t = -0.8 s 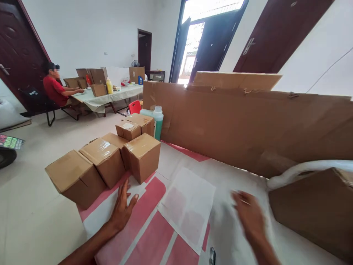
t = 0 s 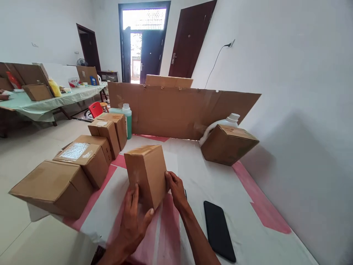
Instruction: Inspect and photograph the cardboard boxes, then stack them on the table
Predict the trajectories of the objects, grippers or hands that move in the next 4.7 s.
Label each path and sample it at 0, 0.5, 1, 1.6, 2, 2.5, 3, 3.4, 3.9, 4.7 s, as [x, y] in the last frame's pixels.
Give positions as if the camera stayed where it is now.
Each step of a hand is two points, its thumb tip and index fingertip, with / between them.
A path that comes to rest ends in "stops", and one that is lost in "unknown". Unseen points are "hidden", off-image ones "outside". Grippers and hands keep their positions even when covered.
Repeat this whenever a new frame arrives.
black smartphone: [219, 230] [219, 230] [219, 230] [219, 230] [219, 230] [219, 230] [219, 230] [219, 230] [219, 230] [215, 223]
ballpoint pen: [186, 202] [186, 202] [186, 202] [186, 202] [186, 202] [186, 202] [192, 205] [209, 230] [212, 222] [203, 240]
oblong cardboard box with marked corner: [146, 175] [153, 176] [162, 180] [152, 179] [147, 218] outside outside outside outside outside
left hand: [147, 205]/[137, 184] [138, 190]/[131, 174] unknown
right hand: [166, 172]/[160, 173] [175, 177]/[158, 175] [187, 186]/[170, 175] [159, 191]/[166, 172] [165, 218]/[159, 210] [176, 244]/[169, 246] [186, 215]/[190, 224] [176, 220]/[175, 218] [184, 217]/[183, 219] [208, 229]/[221, 231]

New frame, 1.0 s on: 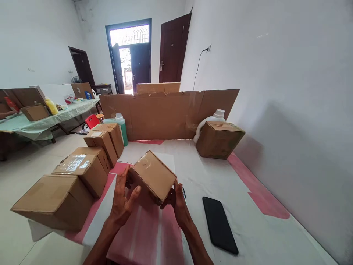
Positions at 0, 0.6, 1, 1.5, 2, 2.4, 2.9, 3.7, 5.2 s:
black smartphone: [220, 224] [220, 224] [220, 224] [220, 224] [220, 224] [220, 224] [220, 224] [215, 218] [168, 239]
ballpoint pen: [184, 194] [184, 194] [184, 194] [184, 194] [190, 202] [201, 218] [203, 208] [185, 208] [185, 208]
oblong cardboard box with marked corner: [153, 178] [145, 179] [141, 215] outside outside outside [142, 264] [146, 262] outside
right hand: [178, 182]/[164, 175] [154, 192]/[162, 173] [161, 216]/[158, 210] [173, 240]/[169, 244] [184, 212]/[189, 221] [168, 214]/[168, 213] [175, 210]/[176, 214] [208, 224]/[220, 225] [175, 229]/[152, 229]

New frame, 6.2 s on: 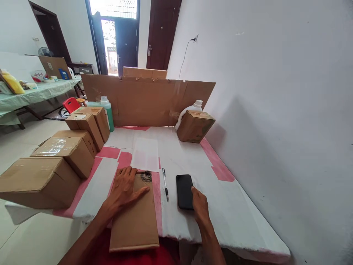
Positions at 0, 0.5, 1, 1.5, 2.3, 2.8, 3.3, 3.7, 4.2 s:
black smartphone: [173, 195] [183, 192] [187, 193] stops
oblong cardboard box with marked corner: [135, 212] [137, 203] [142, 187] [173, 152] [206, 131] [199, 136] stops
cardboard box with corner hole: [37, 184] [37, 184] [37, 184] [37, 184] [37, 184] [37, 184] [45, 185] [110, 175] [134, 160]
left hand: [147, 187]/[140, 175] [119, 175]/[115, 165] [110, 195]/[120, 188] [161, 172]/[153, 152] [205, 146]/[193, 132] [153, 180]/[145, 163] outside/[2, 187] [99, 226]/[90, 206] [134, 189]/[121, 166]

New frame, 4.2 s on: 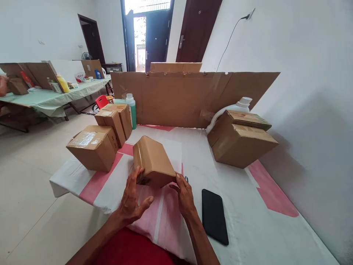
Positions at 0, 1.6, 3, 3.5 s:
ballpoint pen: [186, 180] [187, 189] [202, 175] [194, 174]
cardboard box with corner hole: [153, 162] [160, 176] [161, 180] [158, 179]
left hand: [151, 195]/[139, 168] [155, 163]/[152, 151] [156, 172]/[151, 154] [150, 171]/[145, 154]
right hand: [177, 174]/[171, 171] [186, 196]/[188, 200] [175, 164]/[173, 165] [187, 179]/[192, 189]

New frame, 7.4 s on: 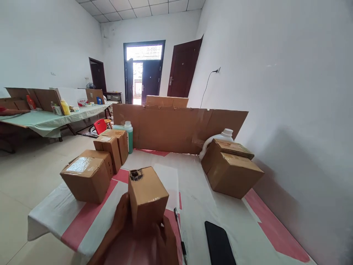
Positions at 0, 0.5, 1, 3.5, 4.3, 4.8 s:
cardboard box with corner hole: [148, 195] [141, 217] [156, 200] [247, 193] stops
cardboard box with shiny tape: [86, 177] [86, 177] [86, 177] [113, 184] [144, 181] [157, 195]
left hand: [131, 193]/[135, 193] [108, 223]/[114, 206] [145, 232]/[136, 202] [106, 218]/[105, 208] [140, 207]/[134, 182] [148, 203]/[144, 177]
right hand: [154, 222]/[155, 213] [171, 229]/[161, 212] [175, 222]/[169, 212] [135, 185]/[134, 183] [158, 188]/[150, 186] [177, 204]/[164, 200]

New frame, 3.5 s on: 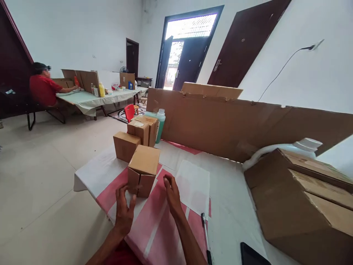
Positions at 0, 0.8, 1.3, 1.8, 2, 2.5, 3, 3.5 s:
ballpoint pen: [206, 238] [206, 238] [206, 238] [206, 238] [206, 238] [208, 234] outside outside
cardboard box with shiny tape: [143, 170] [177, 176] [195, 198] [181, 204] [192, 222] [195, 243] [191, 237] [194, 245]
left hand: [134, 198]/[132, 188] [169, 201]/[166, 174] [181, 201]/[178, 172] [169, 180]/[169, 165] [188, 194]/[184, 181] [196, 215]/[185, 198] [189, 197]/[189, 200] [191, 201]/[194, 209]
right hand: [164, 176]/[161, 173] [190, 187]/[179, 181] [216, 213]/[196, 202] [193, 226]/[189, 224] [197, 253]/[195, 241] [209, 246]/[213, 262] [251, 249]/[241, 251] [226, 244]/[221, 236]

